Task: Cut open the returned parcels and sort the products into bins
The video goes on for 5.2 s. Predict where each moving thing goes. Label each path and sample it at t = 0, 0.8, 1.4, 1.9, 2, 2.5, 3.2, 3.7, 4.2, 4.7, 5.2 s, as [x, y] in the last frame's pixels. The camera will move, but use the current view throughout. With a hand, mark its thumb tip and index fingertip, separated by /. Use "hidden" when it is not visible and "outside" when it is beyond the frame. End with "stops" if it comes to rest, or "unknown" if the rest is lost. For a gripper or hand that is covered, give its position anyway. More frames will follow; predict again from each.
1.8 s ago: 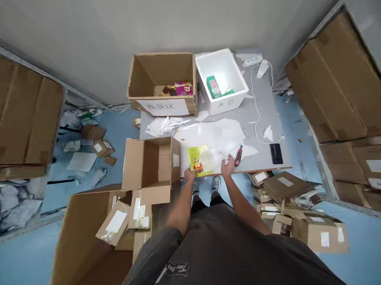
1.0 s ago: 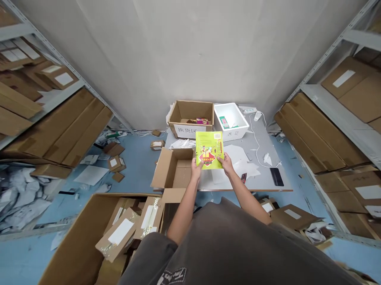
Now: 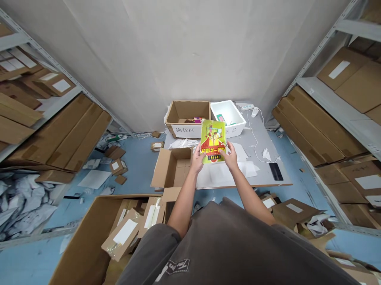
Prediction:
yellow-green printed product pack: [213, 141] [213, 135] [210, 140] [205, 134] [206, 136] [205, 136] [197, 109] [189, 122] stops
translucent white wrapping sheet: [229, 173] [229, 173] [229, 173] [229, 173] [229, 173] [229, 173] [229, 173] [229, 173] [229, 173] [233, 157] [207, 161]
left hand: [208, 151]/[202, 140] [225, 151]/[216, 139] [210, 149]/[207, 144] [220, 143]/[214, 135] [215, 141]/[210, 135] [214, 140]/[200, 128] [189, 108]/[185, 99] [193, 115]/[191, 108] [221, 168]/[218, 160] [216, 179]/[218, 179] [197, 169]/[199, 167]
right hand: [220, 151]/[225, 142] [217, 151]/[220, 143] [223, 149]/[225, 146] [213, 154]/[213, 149] [214, 156]/[213, 150] [224, 146]/[225, 135] [201, 109]/[204, 100] [209, 117]/[212, 109] [236, 159]/[237, 152] [236, 179]/[238, 173] [215, 184]/[216, 171]

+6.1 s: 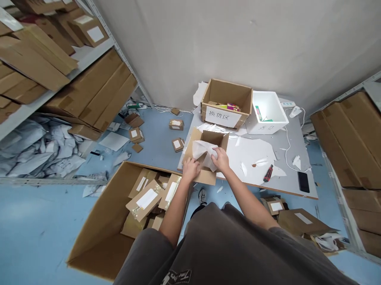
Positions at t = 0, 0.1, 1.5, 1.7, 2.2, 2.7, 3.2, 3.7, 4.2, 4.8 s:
translucent white wrapping sheet: [204, 153] [206, 153] outside outside outside hidden hidden hidden hidden hidden
open cardboard box: [205, 153] [206, 152] outside outside outside outside hidden hidden hidden hidden
left hand: [199, 170]/[201, 165] [198, 174]/[200, 167] outside/[380, 264] outside outside [320, 205]/[321, 200] [200, 199]/[198, 189] [134, 255]/[121, 252] [154, 212]/[142, 207] [145, 215]/[127, 210]
right hand: [211, 157]/[210, 150] [211, 161]/[212, 155] outside outside outside [375, 244]/outside [250, 188]/[252, 174] [164, 202]/[155, 192] [166, 193]/[160, 183] [160, 198]/[147, 186]

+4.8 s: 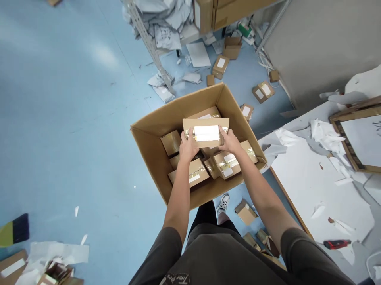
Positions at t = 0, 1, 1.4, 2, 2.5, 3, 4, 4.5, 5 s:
small taped parcel with white label: [206, 133] outside [346, 195] [341, 178] [331, 178] [346, 190] [352, 189] [336, 189] [336, 180]
left hand: [197, 148]/[190, 129] [355, 227]/outside [326, 191]/[350, 178] [334, 166]/[349, 153] [305, 189]/[318, 180] [339, 190]/[345, 178] [343, 193]/[359, 185] [342, 180]/[351, 168] [313, 188]/[324, 179]
right hand: [219, 148]/[219, 126] outside [335, 212]/[360, 209] [335, 200]/[350, 195] [313, 201]/[327, 193] [353, 205]/[357, 198] [345, 204]/[353, 197] [362, 197]/[374, 189] [319, 199]/[327, 192]

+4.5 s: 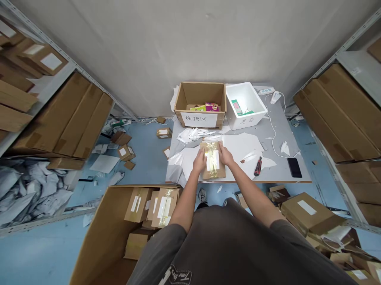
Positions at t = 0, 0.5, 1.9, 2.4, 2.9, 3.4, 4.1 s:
small taped parcel with white label: [213, 160] [212, 152] [208, 145] [213, 162] [212, 160] [211, 153] [212, 152]
left hand: [206, 157]/[203, 147] [209, 170]/[208, 159] [204, 155]/[202, 148] [210, 161]/[209, 151] [211, 179]/[206, 162] [207, 172]/[200, 161] [210, 171]/[203, 158]
right hand: [220, 152]/[220, 142] [219, 170]/[218, 161] [217, 154]/[216, 148] [219, 157]/[220, 147] [217, 178]/[218, 163] [209, 172]/[205, 160] [217, 168]/[216, 156]

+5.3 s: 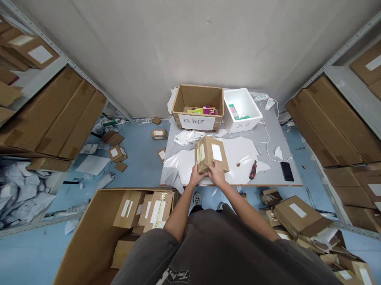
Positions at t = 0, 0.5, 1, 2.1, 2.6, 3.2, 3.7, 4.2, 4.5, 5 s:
small taped parcel with white label: [211, 155] [207, 160] [209, 156] [205, 154] [204, 156] [205, 156] [203, 160] [202, 161] [205, 159] [207, 160]
red and black utility knife: [253, 169] [253, 169] [253, 169] hidden [254, 168] [232, 149] [197, 151] [209, 163] [216, 170] [220, 175]
left hand: [207, 174]/[198, 160] [204, 179]/[198, 164] [207, 175]/[198, 163] [207, 171]/[204, 160] [208, 172]/[202, 162] [199, 160]/[195, 151] [200, 162]/[191, 149] stops
right hand: [209, 173]/[205, 162] [215, 178]/[214, 165] [208, 174]/[204, 163] [249, 169]/[252, 159] [252, 169]/[254, 169] [230, 155]/[232, 149] [201, 154]/[199, 147] unknown

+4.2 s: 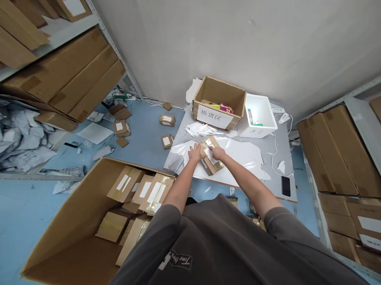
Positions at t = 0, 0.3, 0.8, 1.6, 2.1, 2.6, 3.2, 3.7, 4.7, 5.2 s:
small taped parcel with white label: [211, 155] [213, 154] [215, 155] [212, 156] [212, 160] [210, 161] [208, 162] [207, 161] [208, 164] [211, 164]
red and black utility knife: [219, 158] [224, 167] [226, 172] [239, 176] [233, 171] [236, 176] [241, 178] [235, 172] [238, 163] [230, 171]
left hand: [209, 156]/[201, 143] [209, 155]/[201, 143] [209, 156]/[202, 144] [211, 168]/[218, 162] [213, 173]/[220, 163] [212, 173]/[219, 163] [216, 166]/[219, 158] [216, 162]/[218, 155] [216, 166]/[219, 159] [209, 161]/[208, 152]

